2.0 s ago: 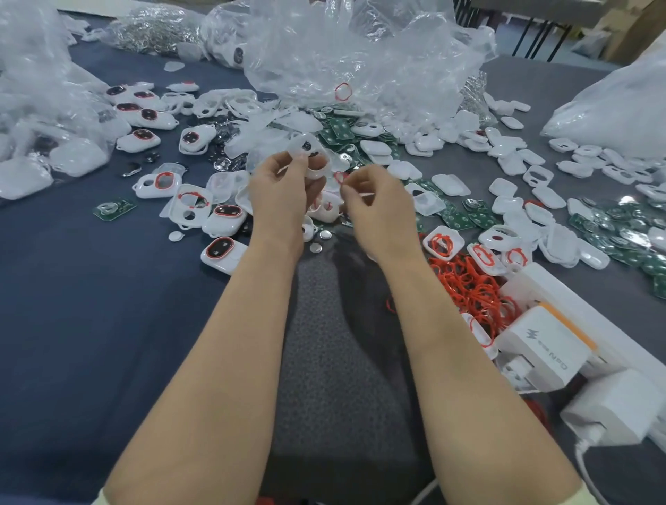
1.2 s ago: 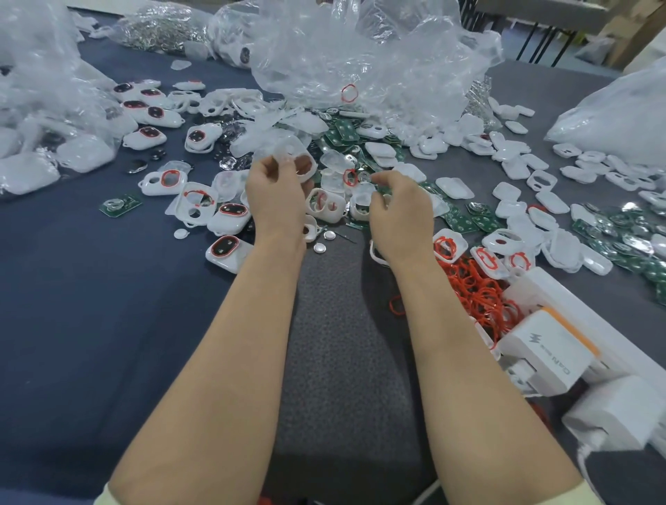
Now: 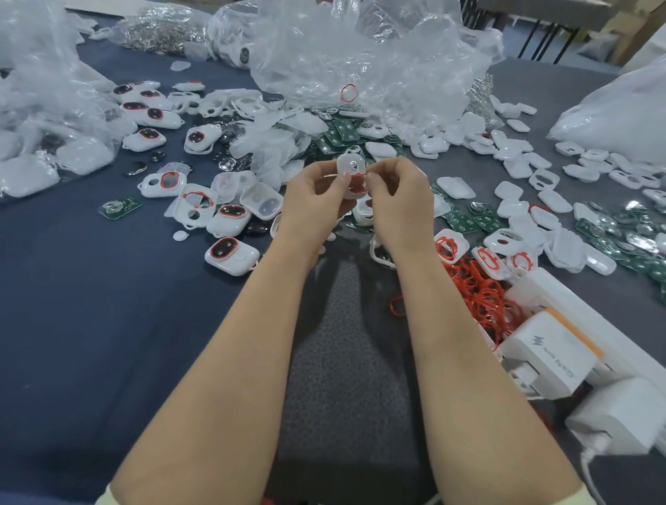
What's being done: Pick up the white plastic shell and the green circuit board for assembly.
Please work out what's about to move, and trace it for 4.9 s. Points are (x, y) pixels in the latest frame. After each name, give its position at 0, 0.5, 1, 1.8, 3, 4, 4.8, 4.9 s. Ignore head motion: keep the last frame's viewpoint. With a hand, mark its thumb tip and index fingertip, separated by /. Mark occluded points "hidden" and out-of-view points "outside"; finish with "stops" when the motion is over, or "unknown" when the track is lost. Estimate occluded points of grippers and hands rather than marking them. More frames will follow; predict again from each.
white plastic front shell: (353, 174) (354, 170) (355, 175) (356, 175) (353, 170) (352, 168) (324, 155) (253, 133)
red oval ring: (357, 184) (357, 182) (358, 183) (361, 182) (358, 181) (354, 180) (327, 167) (317, 164)
left hand: (347, 174)/(352, 168) (343, 174)/(352, 167) (344, 176)/(350, 169) (344, 176)/(357, 169) (346, 178)/(350, 169) (339, 173)/(346, 170) (320, 150)/(328, 162) (249, 129)/(260, 139)
right hand: (371, 175)/(365, 172) (373, 173)/(367, 173) (376, 174)/(369, 173) (380, 174)/(374, 172) (366, 175)/(355, 178) (363, 172)/(356, 178) (355, 169)/(358, 175) (337, 179)/(336, 183)

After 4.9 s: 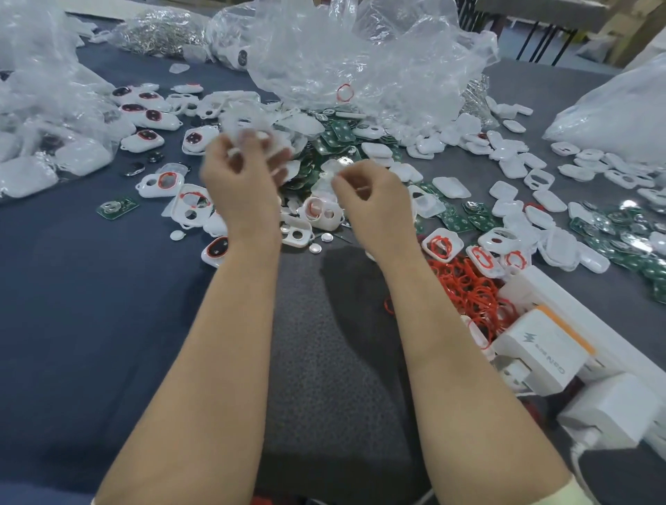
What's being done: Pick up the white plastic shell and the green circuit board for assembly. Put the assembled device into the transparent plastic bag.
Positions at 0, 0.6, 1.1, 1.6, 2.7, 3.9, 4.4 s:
white plastic front shell: (248, 133) (243, 137) (247, 140) (256, 144) (289, 152) (351, 177) (351, 168)
red oval ring: (312, 163) (254, 145) (260, 149) (263, 151) (295, 160) hidden hidden
black oval faceplate: hidden hidden hidden hidden (313, 239) (350, 189) hidden
left hand: (244, 130)/(254, 139) (235, 138)/(247, 146) (240, 144)/(249, 150) (246, 146)/(257, 149) (281, 153)/(295, 155) (339, 191)/(351, 178) (332, 162)/(351, 168)
right hand: (332, 179)/(330, 182) (277, 221)/(271, 218) (286, 215)/(281, 204) (276, 251)/(283, 243) (303, 243)/(308, 225) (353, 185)/(355, 185) (354, 171)/(349, 181)

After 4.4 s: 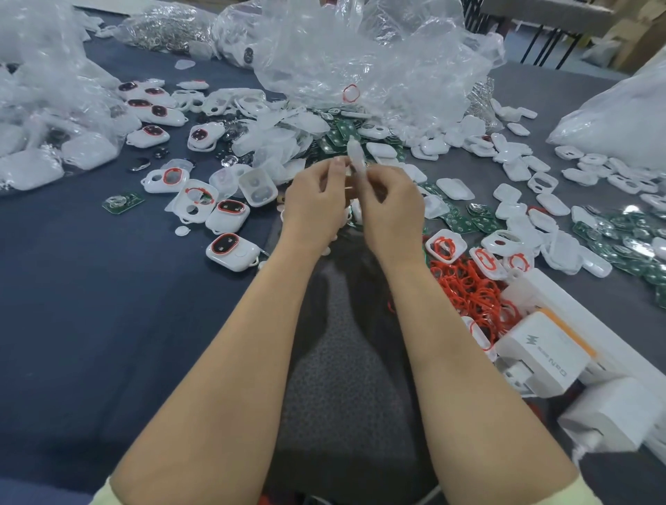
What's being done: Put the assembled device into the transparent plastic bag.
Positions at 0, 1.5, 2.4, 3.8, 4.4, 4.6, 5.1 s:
white plastic front shell: (356, 167) (334, 180) (334, 192) (352, 171) (351, 184) (303, 166) (323, 169)
red oval ring: hidden hidden hidden hidden hidden (302, 159) (322, 163)
black oval faceplate: hidden (342, 183) (345, 185) (354, 171) (351, 183) (302, 160) (322, 163)
small silver button: hidden (332, 236) (332, 236) (332, 236) (332, 236) (332, 236) (354, 202)
left hand: (337, 160)/(356, 167) (337, 186)/(336, 176) (339, 177)/(349, 176) (352, 170)/(352, 170) (345, 183)/(348, 179) (297, 163)/(295, 161) (317, 173)/(317, 165)
right hand: (359, 170)/(353, 180) (361, 186)/(347, 177) (351, 189)/(343, 172) (369, 169)/(365, 161) (362, 174)/(360, 172) (341, 213)/(334, 210) (356, 187)/(351, 187)

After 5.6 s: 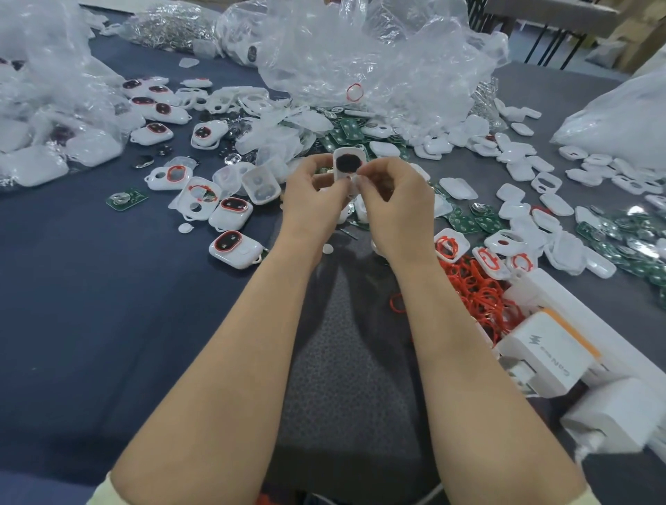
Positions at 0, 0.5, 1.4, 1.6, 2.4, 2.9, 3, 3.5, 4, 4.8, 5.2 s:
white plastic front shell: (350, 169) (353, 170) (353, 171) (354, 172) (356, 177) (359, 178) (360, 178) (334, 172) (282, 157) (300, 162) (312, 168)
red oval ring: (349, 162) (353, 164) (351, 165) (352, 167) (354, 171) (358, 172) (359, 172) (331, 166) (278, 152) (296, 157) (307, 162)
black oval faceplate: (349, 162) (353, 164) (351, 165) (352, 167) (354, 171) (358, 172) (359, 172) (331, 166) (278, 152) (296, 157) (307, 162)
translucent silicone insert: hidden hidden hidden hidden hidden hidden hidden hidden (331, 207) (341, 182) (350, 165)
white shell with red trim: (334, 210) (334, 210) (334, 210) (334, 210) (334, 210) (334, 210) (334, 210) (334, 210) (327, 207) (346, 190) (370, 210)
left hand: (350, 178)/(342, 164) (361, 180)/(356, 168) (361, 180)/(355, 171) (361, 182)/(358, 171) (355, 188)/(352, 175) (359, 194)/(359, 174) (359, 194)/(362, 174) (331, 179)/(329, 160) (291, 162)/(277, 149) (306, 168)/(297, 153) (313, 174)/(306, 159)
right hand: (360, 177)/(357, 174) (360, 176)/(371, 165) (361, 177)/(361, 174) (361, 177)/(363, 175) (362, 183)/(366, 179) (363, 182)/(369, 180) (361, 182)/(369, 182) (380, 168)/(372, 175) (327, 214)/(333, 187) (339, 185)/(346, 164) (369, 155)/(363, 156)

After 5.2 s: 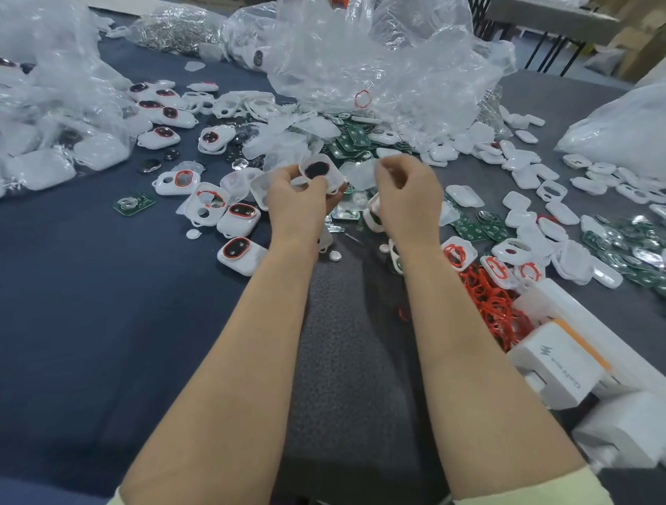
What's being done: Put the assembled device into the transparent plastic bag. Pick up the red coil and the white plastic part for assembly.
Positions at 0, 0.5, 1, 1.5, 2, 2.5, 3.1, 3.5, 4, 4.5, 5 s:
white plastic front shell: (322, 175) (346, 184) (350, 184) (366, 207) (373, 206) (374, 205) (360, 195) (310, 172) (327, 173) (339, 183) (356, 200)
red oval ring: (316, 169) (343, 179) (348, 179) hidden hidden hidden hidden hidden hidden hidden hidden
black oval faceplate: (316, 169) (343, 179) (348, 179) (356, 185) (365, 191) (373, 197) (358, 187) (305, 165) (324, 166) (335, 175) (354, 192)
translucent silicone insert: (361, 173) (389, 170) (382, 176) (373, 204) (373, 204) (374, 204) (360, 195) (309, 171) (327, 172) (339, 182) (356, 199)
green circuit board: hidden hidden hidden hidden hidden hidden hidden hidden hidden (371, 165) (387, 178)
left hand: (322, 181)/(316, 166) (343, 185)/(343, 176) (341, 182)/(351, 177) (345, 170)/(375, 191) (371, 209)/(377, 196) (367, 198)/(376, 193) (354, 192)/(354, 182) (308, 169)/(299, 162) (325, 173)/(320, 157) (338, 182)/(335, 170) (341, 180)/(351, 183)
right hand: (379, 162)/(372, 163) (397, 184)/(398, 166) (396, 182)/(390, 163) (386, 184)/(370, 181) (380, 187)/(380, 178) (391, 183)/(381, 180) (389, 182)/(381, 179) (349, 189)/(338, 172) (348, 196)/(348, 175) (387, 147)/(376, 162) (395, 178)/(400, 164)

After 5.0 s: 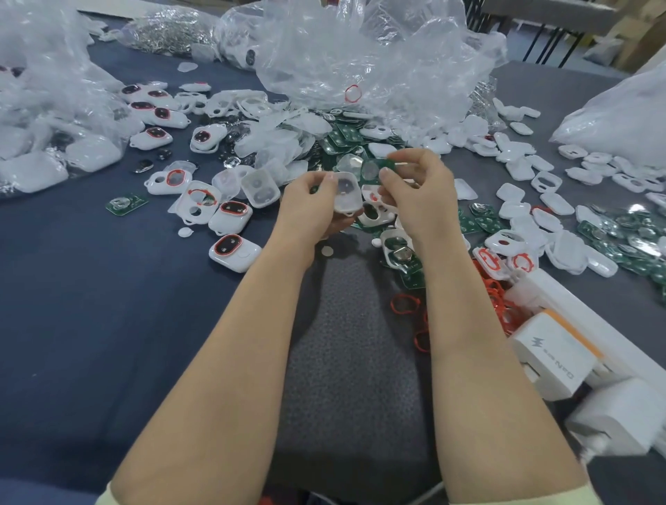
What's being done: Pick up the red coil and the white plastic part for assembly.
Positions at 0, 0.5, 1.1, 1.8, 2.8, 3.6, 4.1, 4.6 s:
white plastic front shell: (347, 195) (352, 204) (355, 203) (355, 193) (350, 188) (277, 156) (234, 147) (224, 152)
translucent silicone insert: (347, 194) (350, 208) hidden hidden hidden hidden hidden hidden
green circuit board: (377, 172) (357, 192) (356, 197) (351, 188) (349, 184) (275, 153) (232, 144) (222, 150)
left hand: (331, 175)/(342, 178) (336, 184)/(351, 182) (340, 180)/(357, 181) (357, 196)/(360, 178) (349, 194)/(355, 177) (279, 156)/(268, 139) (235, 148)/(218, 136) (227, 151)/(205, 142)
right hand: (385, 171)/(389, 158) (369, 179)/(359, 174) (361, 180)/(348, 175) (357, 177)/(361, 182) (358, 183)/(356, 180) (380, 177)/(369, 170) (324, 172)/(316, 156) (310, 147)/(314, 154)

